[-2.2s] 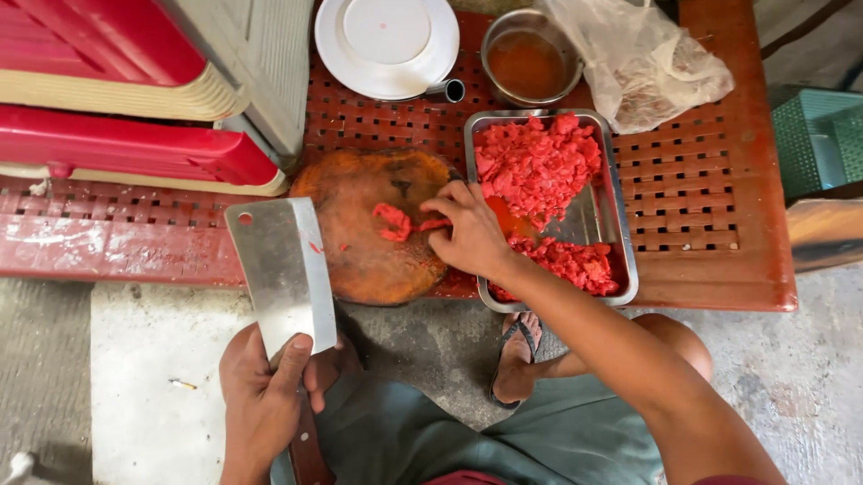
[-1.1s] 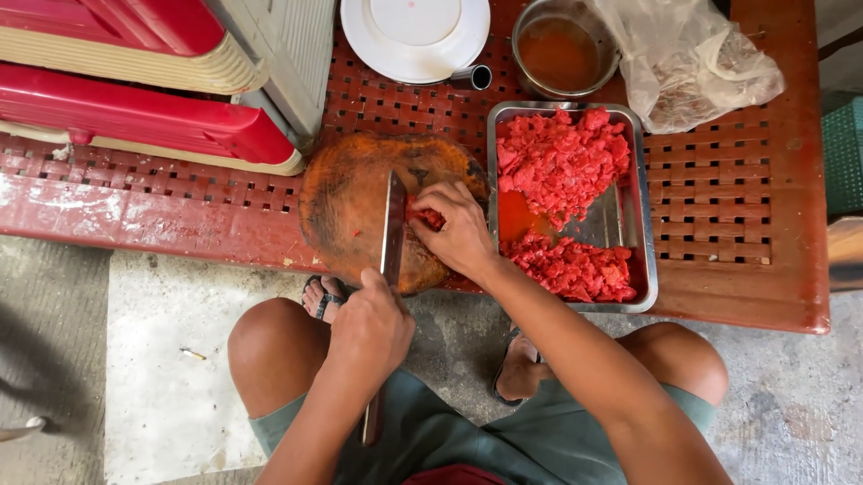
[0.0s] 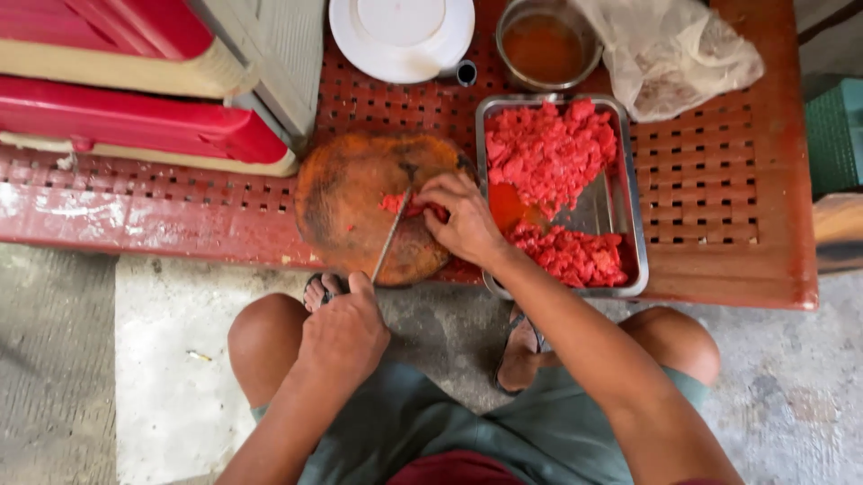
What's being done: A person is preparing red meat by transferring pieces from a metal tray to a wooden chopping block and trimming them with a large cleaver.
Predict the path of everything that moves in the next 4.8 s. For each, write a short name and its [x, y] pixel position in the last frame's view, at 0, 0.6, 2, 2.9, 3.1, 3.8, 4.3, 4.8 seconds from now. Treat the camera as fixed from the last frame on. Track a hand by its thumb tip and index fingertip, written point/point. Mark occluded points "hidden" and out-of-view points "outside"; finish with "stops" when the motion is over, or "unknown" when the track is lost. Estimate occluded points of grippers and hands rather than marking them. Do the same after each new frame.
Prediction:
large steel cleaver: [388, 242] [415, 226] [353, 266] [283, 281] [283, 279] [284, 269] stops
red meat strips: [409, 205] [423, 204] [420, 202] [422, 214] [425, 224] hidden hidden hidden
left hand: [362, 307]/[360, 302] [405, 281]/[394, 271] [355, 310]/[353, 299] [297, 315]/[293, 331] [298, 314]/[297, 324] [306, 310]/[300, 306] stops
right hand: [427, 210]/[417, 205] [436, 213]/[432, 202] [441, 194]/[437, 177] [421, 208]/[411, 201] [420, 221]/[425, 218] [456, 220]/[465, 238] [579, 235]/[584, 223] [548, 174]/[561, 154]

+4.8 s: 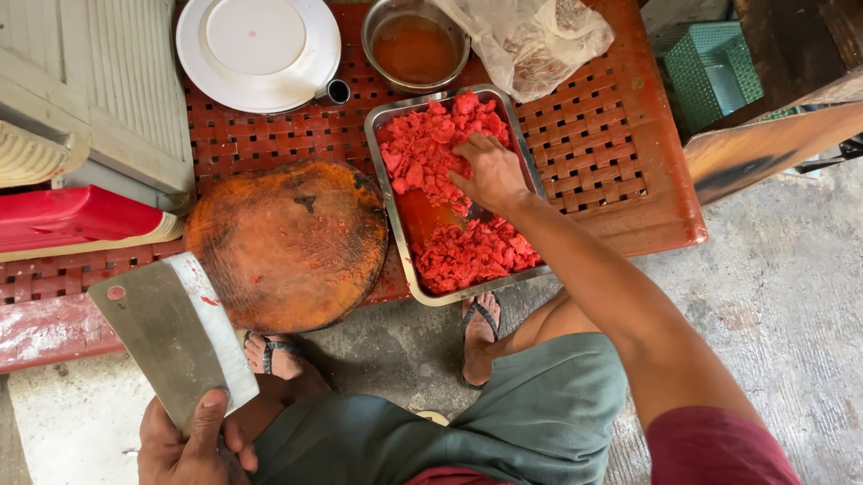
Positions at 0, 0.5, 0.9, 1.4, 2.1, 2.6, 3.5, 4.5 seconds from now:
large steel cleaver: [179, 350] [176, 350] [170, 356] [171, 355] [174, 355] [177, 351] [192, 353] [325, 271]
red meat piece: hidden hidden hidden hidden hidden hidden [339, 214] [330, 238]
left hand: [214, 384]/[212, 382] [212, 386]/[205, 379] [204, 392]/[196, 381] [206, 392]/[205, 393] [211, 389]/[207, 386] [213, 388]/[208, 380] [220, 386]/[240, 402] [329, 326]/[322, 332]
right hand: [448, 173]/[456, 150] [458, 167]/[449, 151] [447, 198]/[445, 199] [456, 187]/[459, 161] [455, 216]/[455, 215] [456, 173]/[457, 155] [341, 213]/[337, 206] [340, 248]/[336, 235]

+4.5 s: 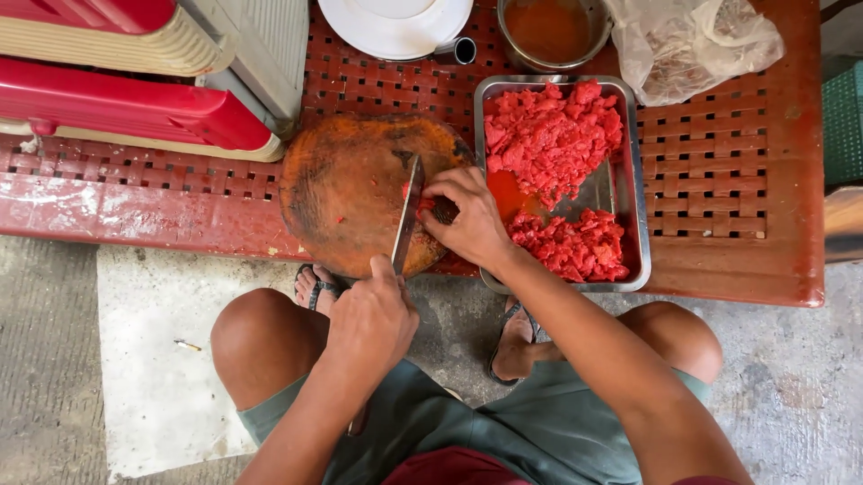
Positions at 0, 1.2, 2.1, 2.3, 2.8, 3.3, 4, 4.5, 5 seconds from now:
large steel cleaver: [405, 229] [282, 272] [273, 268] [264, 267] [266, 264] [268, 266] [376, 270] [400, 265] [413, 268]
red meat piece: hidden hidden hidden hidden hidden [623, 112] [422, 224] [429, 235] [428, 234]
left hand: [396, 283]/[387, 288] [301, 314]/[301, 301] [295, 310]/[295, 300] [286, 313]/[283, 306] [291, 310]/[288, 320] [295, 310]/[295, 319] [374, 321]/[354, 332] [395, 324]/[380, 329] [404, 324]/[394, 327]
right hand: [424, 211]/[425, 197] [396, 231]/[385, 217] [528, 215]/[539, 191] [554, 214]/[556, 203] [568, 186]/[554, 179] [619, 120]/[614, 119] [432, 224]/[436, 202] [420, 245]/[431, 226] [431, 243]/[438, 233]

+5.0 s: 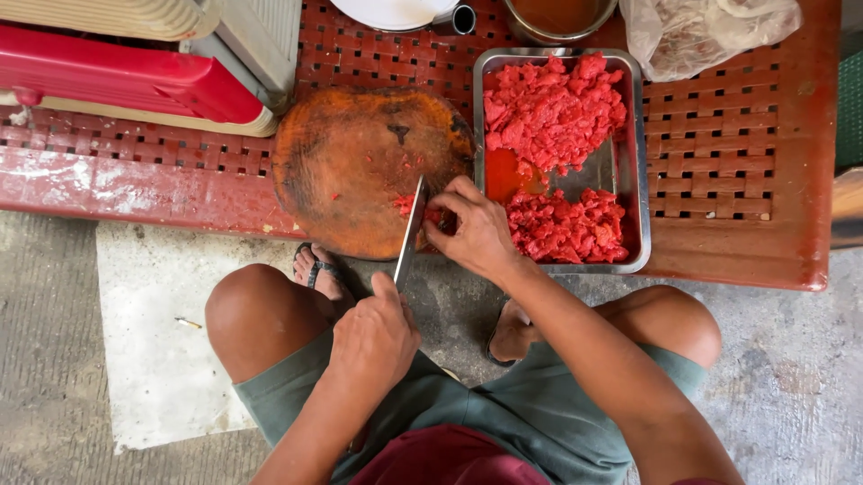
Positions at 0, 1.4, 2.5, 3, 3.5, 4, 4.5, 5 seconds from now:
large steel cleaver: [409, 245] [263, 247] [269, 241] [271, 240] [267, 241] [266, 236] [261, 237] [275, 243]
red meat piece: hidden hidden hidden hidden hidden hidden [594, 158] [475, 147]
left hand: [398, 302]/[388, 305] [294, 294]/[287, 307] [296, 281]/[301, 316] [299, 282]/[306, 309] [299, 282]/[302, 311] [299, 278]/[301, 312] [295, 281]/[298, 303] [294, 292]/[304, 360]
right hand: [427, 220]/[433, 210] [381, 243]/[404, 233] [555, 130]/[546, 90] [593, 94]/[597, 94] [597, 169]/[581, 161] [577, 173]/[577, 174] [592, 162]/[588, 169] [482, 153]/[475, 145]

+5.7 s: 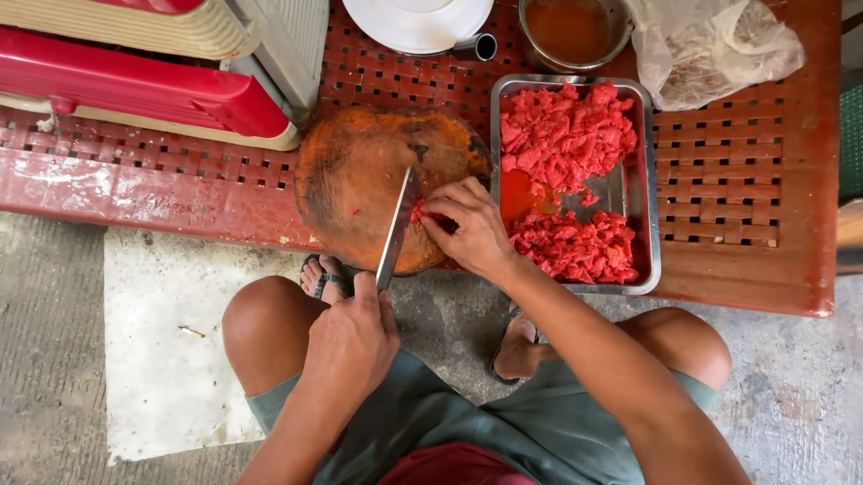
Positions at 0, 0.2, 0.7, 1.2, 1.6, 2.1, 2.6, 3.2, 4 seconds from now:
large steel cleaver: [395, 240] [402, 239] [399, 243] [410, 247] [427, 246] [302, 251] [262, 248] stops
left hand: [386, 299]/[368, 298] [384, 304]/[377, 305] [392, 308]/[378, 311] [402, 311]/[391, 318] [413, 306]/[405, 308] [316, 302]/[318, 301] [287, 302]/[286, 317] [292, 297]/[289, 308] [295, 298]/[291, 298]
right hand: [418, 215]/[421, 209] [422, 216]/[421, 216] [433, 220]/[438, 212] [445, 221]/[449, 206] [448, 216]/[453, 208] [391, 218]/[398, 179] [401, 246]/[420, 240] [579, 210]/[598, 225] [539, 209]/[532, 194]

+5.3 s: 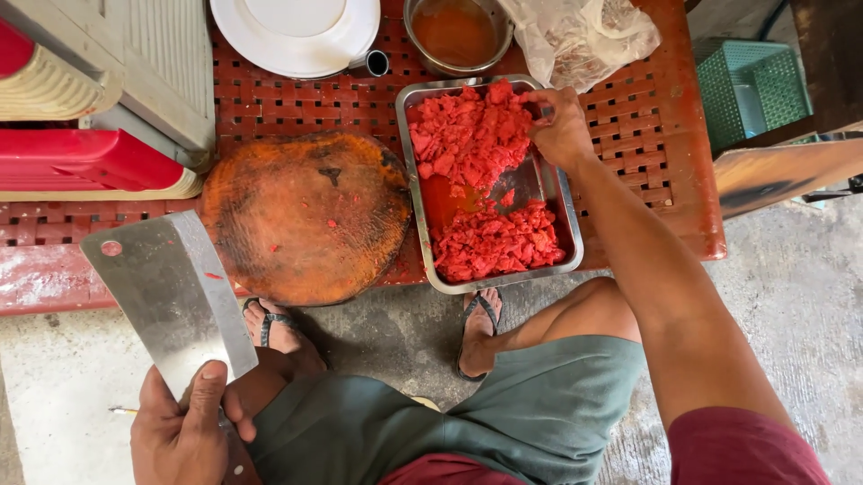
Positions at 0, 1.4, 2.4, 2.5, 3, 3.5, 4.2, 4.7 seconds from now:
large steel cleaver: [175, 313] [201, 320] [315, 272] [323, 268] [341, 260] [351, 248] [354, 243] [351, 258]
large red meat chunk: [523, 119] [329, 212] [347, 225] [351, 225] [367, 225] [351, 227] stops
left hand: [214, 360]/[210, 362] [227, 366]/[227, 378] [322, 329]/[309, 343] [329, 326]/[318, 340] [349, 318]/[344, 324] [356, 321]/[350, 316] [337, 319]/[328, 305] [330, 333]/[327, 330]
right hand: [536, 128]/[521, 101] [332, 208]/[332, 201] [362, 245]/[351, 236] [358, 243]/[351, 227] [358, 229]/[358, 219] [369, 225]/[367, 211] [375, 224]/[374, 219] [379, 223]/[377, 217]

